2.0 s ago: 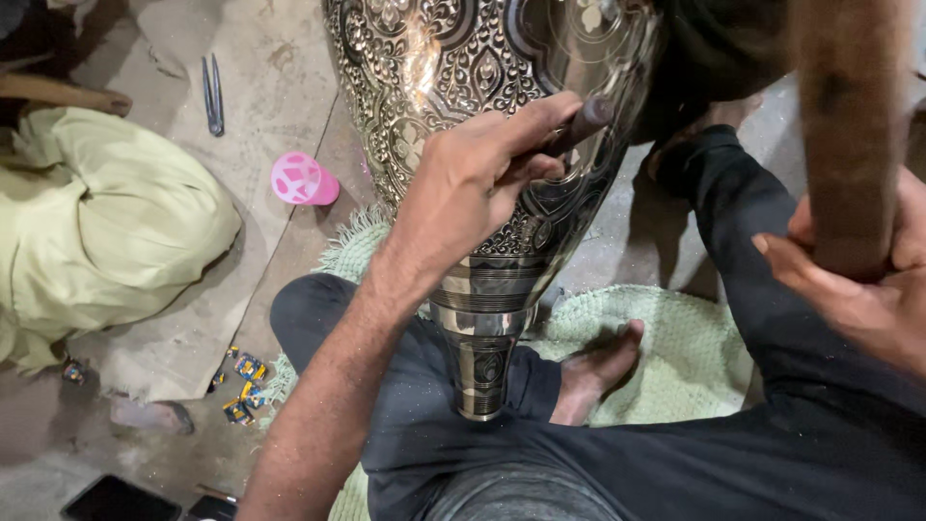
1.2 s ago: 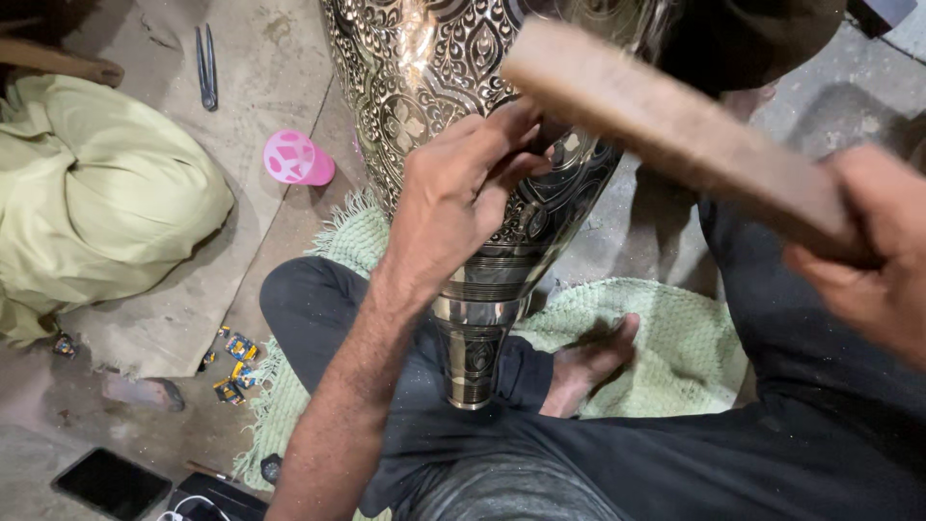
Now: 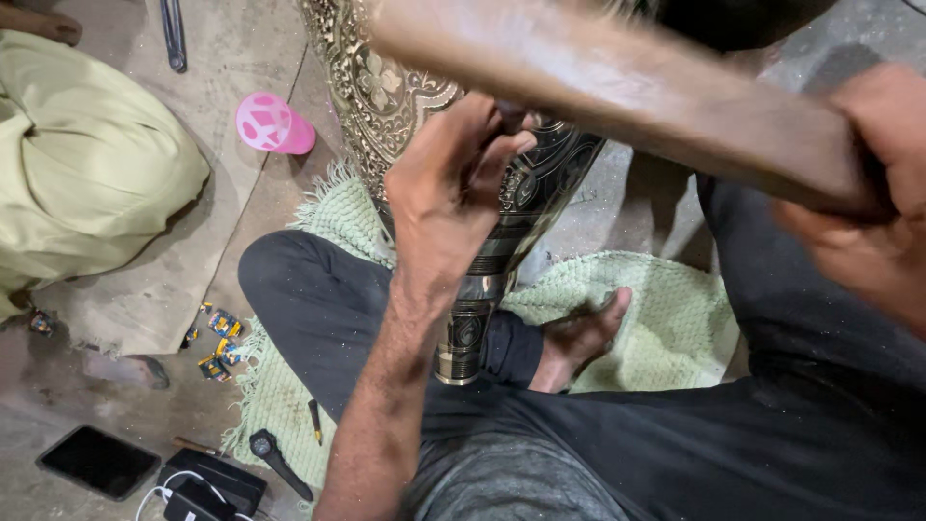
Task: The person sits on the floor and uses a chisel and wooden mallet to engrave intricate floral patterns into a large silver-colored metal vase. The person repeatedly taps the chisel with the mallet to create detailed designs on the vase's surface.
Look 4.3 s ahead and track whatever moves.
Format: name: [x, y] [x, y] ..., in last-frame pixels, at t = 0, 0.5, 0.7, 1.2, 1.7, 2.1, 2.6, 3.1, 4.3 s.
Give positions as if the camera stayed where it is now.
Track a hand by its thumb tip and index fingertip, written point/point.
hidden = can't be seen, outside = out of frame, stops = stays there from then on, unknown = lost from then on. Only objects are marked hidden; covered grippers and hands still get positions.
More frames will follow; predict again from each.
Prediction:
wooden mallet stick: [637, 94] [605, 128] [598, 129] [439, 130] [562, 146] [560, 157] [566, 181] [678, 87] [821, 55]
dark metal chisel: [508, 116] hidden hidden hidden hidden hidden hidden [424, 72] [513, 61]
left hand: [512, 128]/[502, 98] [504, 143]/[488, 122] [489, 138]/[478, 117] [493, 175]/[496, 179] [481, 168]/[481, 178] [480, 188]/[473, 210] [534, 178]/[517, 144] [462, 109]/[423, 56] [488, 95]/[507, 33]
right hand: [771, 184]/[800, 133] [745, 182]/[768, 126] [736, 177]/[764, 129] [727, 191]/[748, 133] [729, 194]/[742, 137] [717, 185]/[740, 138] [734, 224]/[732, 160] [711, 204]/[769, 149] [768, 158]/[793, 152]

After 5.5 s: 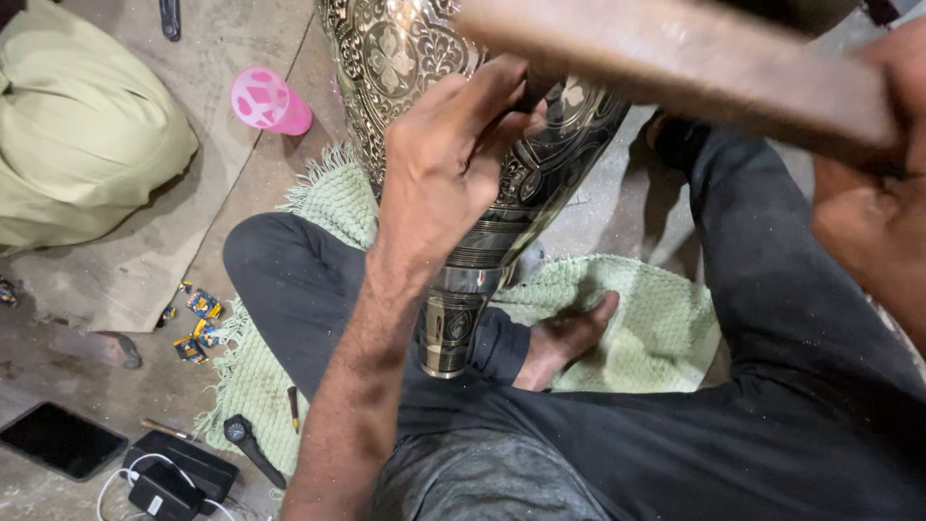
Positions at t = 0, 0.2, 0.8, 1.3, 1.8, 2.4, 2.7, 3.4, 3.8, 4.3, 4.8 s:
wooden mallet stick: [687, 69] [678, 70] [761, 68] [632, 72] [597, 68] [507, 74] [533, 115] [526, 119] [481, 142] [541, 164] [580, 122]
dark metal chisel: [532, 87] [522, 98] [508, 86] [497, 90] [487, 93] hidden hidden hidden hidden hidden [396, 145]
left hand: [518, 113]/[524, 65] [521, 124]/[518, 82] [510, 117]/[499, 66] [517, 116]/[504, 84] [508, 111]/[499, 81] [504, 131]/[494, 113] [483, 153]/[483, 156] [489, 168]/[486, 180] [499, 188]/[483, 194] [526, 184]/[511, 157] [447, 144]/[419, 122]
right hand: [818, 131]/[824, 123] [826, 122]/[829, 115] [828, 119]/[837, 99] [797, 135]/[820, 99] [784, 144]/[823, 88] [763, 168]/[777, 92] [752, 175]/[762, 125] [743, 171]/[776, 129] [748, 183]/[760, 134] [724, 203]/[741, 155] [721, 208]/[759, 164]

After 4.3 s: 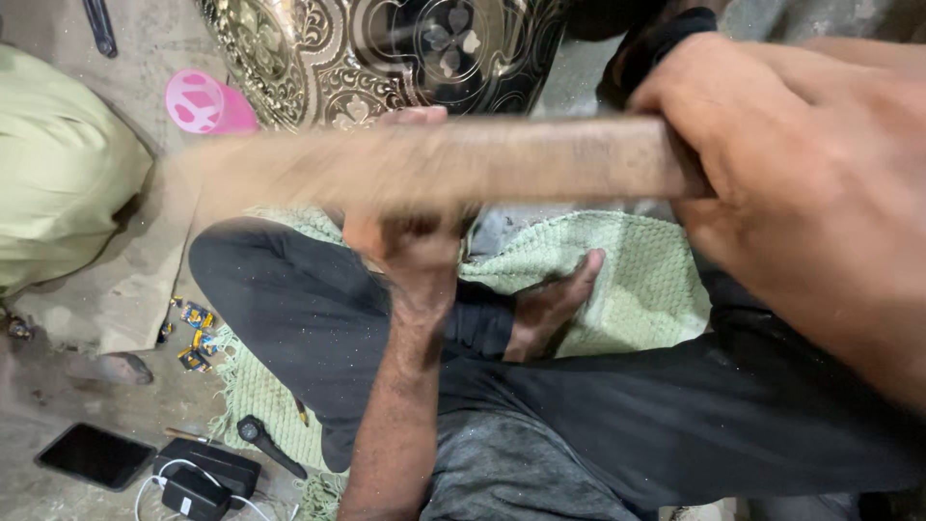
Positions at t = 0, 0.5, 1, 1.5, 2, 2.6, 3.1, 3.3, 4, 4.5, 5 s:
wooden mallet stick: [441, 164] [488, 103] [784, 213] [648, 252] [647, 255] [706, 282] [734, 265] [772, 276] [815, 167] [703, 135] [833, 155]
dark metal chisel: hidden [307, 162] outside [530, 66] [530, 124] [527, 122] [524, 113] [527, 102] [523, 68] [504, 46] [501, 42]
left hand: [459, 175]/[436, 150] [364, 150]/[327, 133] [328, 49]/outside [496, 81]/[561, 37] [477, 112]/[562, 102] [470, 117]/[541, 101] [477, 108]/[534, 97] [483, 80]/[535, 81] [471, 69]/[537, 21] [440, 63]/[517, 6] [454, 61]/outside
right hand: [655, 173]/[656, 119] [662, 175]/[692, 119] [768, 366]/[760, 304] [582, 343]/[599, 307] [564, 329]/[592, 301] [570, 311]/[593, 306] [582, 310]/[612, 305] [594, 302]/[619, 305] [645, 282]/[670, 278] [672, 241]/[704, 236] [678, 214]/[714, 204]

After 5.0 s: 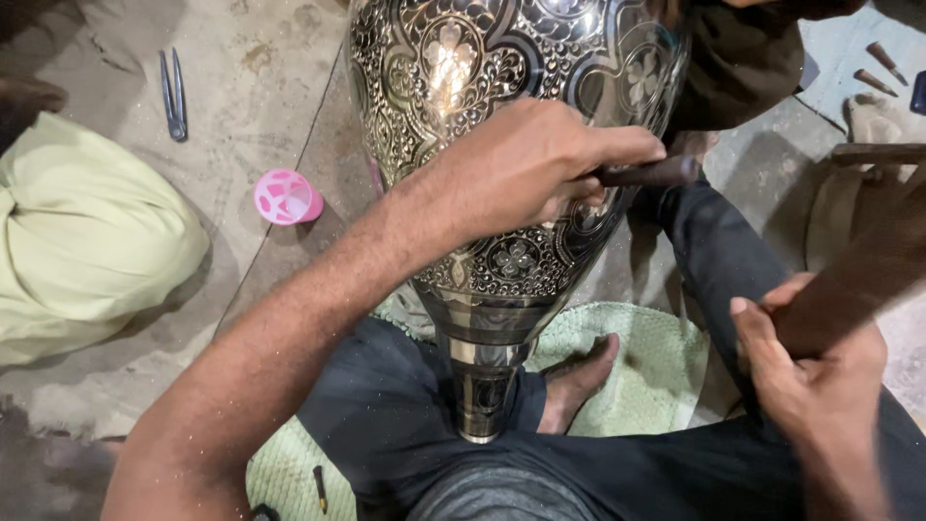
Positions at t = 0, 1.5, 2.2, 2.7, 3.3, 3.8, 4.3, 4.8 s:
wooden mallet stick: [861, 275] [799, 144] [779, 116] [780, 104] [663, 93] [609, 135] [497, 175] [585, 188]
dark metal chisel: [644, 174] [600, 147] [569, 141] [536, 143] [511, 135] hidden hidden hidden
left hand: [593, 177]/[652, 144] [564, 173]/[596, 126] [543, 174]/[552, 129] [537, 174]/[529, 128] [530, 159]/[510, 126] [519, 180]/[512, 163] [517, 201]/[514, 197] [554, 214]/[529, 198]
right hand: [744, 304]/[773, 299] [871, 248]/[825, 225] [865, 201]/[822, 178] [843, 173]/[806, 156] [825, 149]/[790, 136] [765, 185]/[763, 147] [777, 180]/[775, 131] [761, 200]/[747, 149]

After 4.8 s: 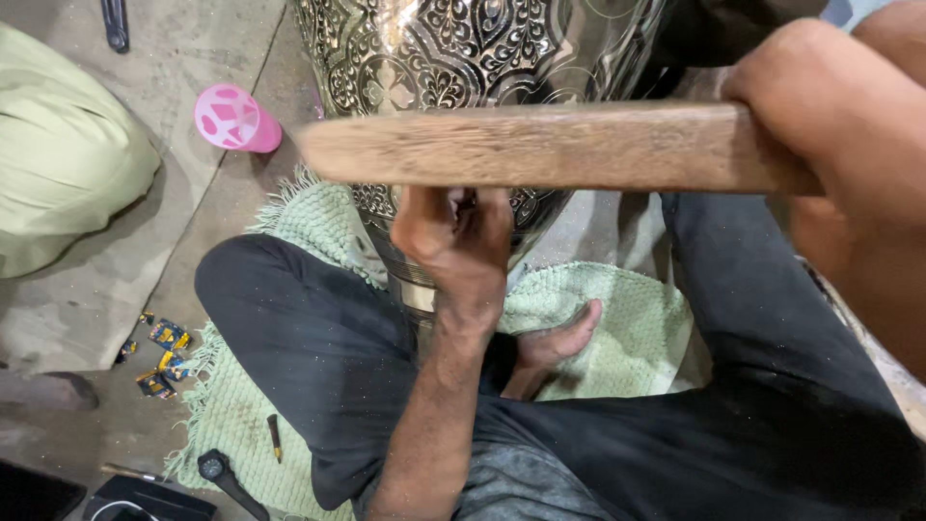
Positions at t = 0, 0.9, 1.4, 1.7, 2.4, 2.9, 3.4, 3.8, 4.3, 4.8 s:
wooden mallet stick: [557, 148] [462, 195] [472, 234] [564, 188] [706, 112] [782, 292] [709, 297] [660, 283] [760, 282] [797, 273]
dark metal chisel: hidden hidden [459, 154] [438, 146] [364, 116] [657, 71] [644, 159] [638, 168] [645, 157] [646, 144]
left hand: [514, 174]/[485, 154] [514, 172]/[465, 151] [512, 164]/[490, 143] [524, 166]/[495, 141] [440, 96]/[414, 85] [617, 100]/[690, 50] [608, 133]/[652, 144] [595, 139]/[647, 150] [607, 117]/[644, 136] [594, 119]/[636, 124]
right hand: [758, 171]/[747, 106] [729, 174]/[743, 97] [733, 228]/[739, 147] [708, 225]/[734, 155] [786, 246]/[825, 183] [692, 377]/[693, 338] [603, 354]/[628, 337] [590, 343]/[614, 334] [618, 339]/[645, 323] [637, 326]/[666, 317]

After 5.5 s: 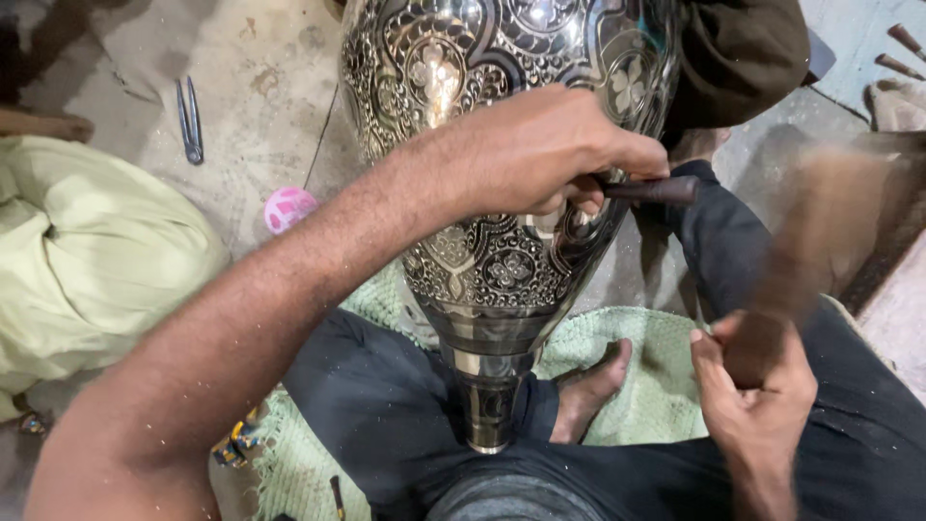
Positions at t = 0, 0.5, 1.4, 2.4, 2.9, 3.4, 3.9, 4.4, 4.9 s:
wooden mallet stick: [796, 268] [745, 233] [809, 227] [739, 169] [903, 272] [911, 235] [869, 179] [744, 128] [851, 134]
dark metal chisel: [647, 191] [640, 180] [636, 167] [598, 156] [588, 141] [598, 140] [603, 145] [585, 147] [568, 147]
left hand: [594, 189]/[659, 168] [576, 182]/[652, 159] [573, 176]/[635, 143] [562, 170]/[606, 133] [563, 176]/[585, 112] [562, 167]/[591, 115] [567, 177]/[592, 125] [564, 179]/[577, 126] [542, 179]/[557, 135]
right hand: [697, 338]/[715, 330] [717, 313]/[737, 317] [741, 280]/[755, 262] [788, 240]/[814, 234] [835, 263]/[833, 253] [835, 294]/[835, 293] [833, 274]/[839, 260] [826, 237]/[836, 210] [825, 223]/[832, 186]

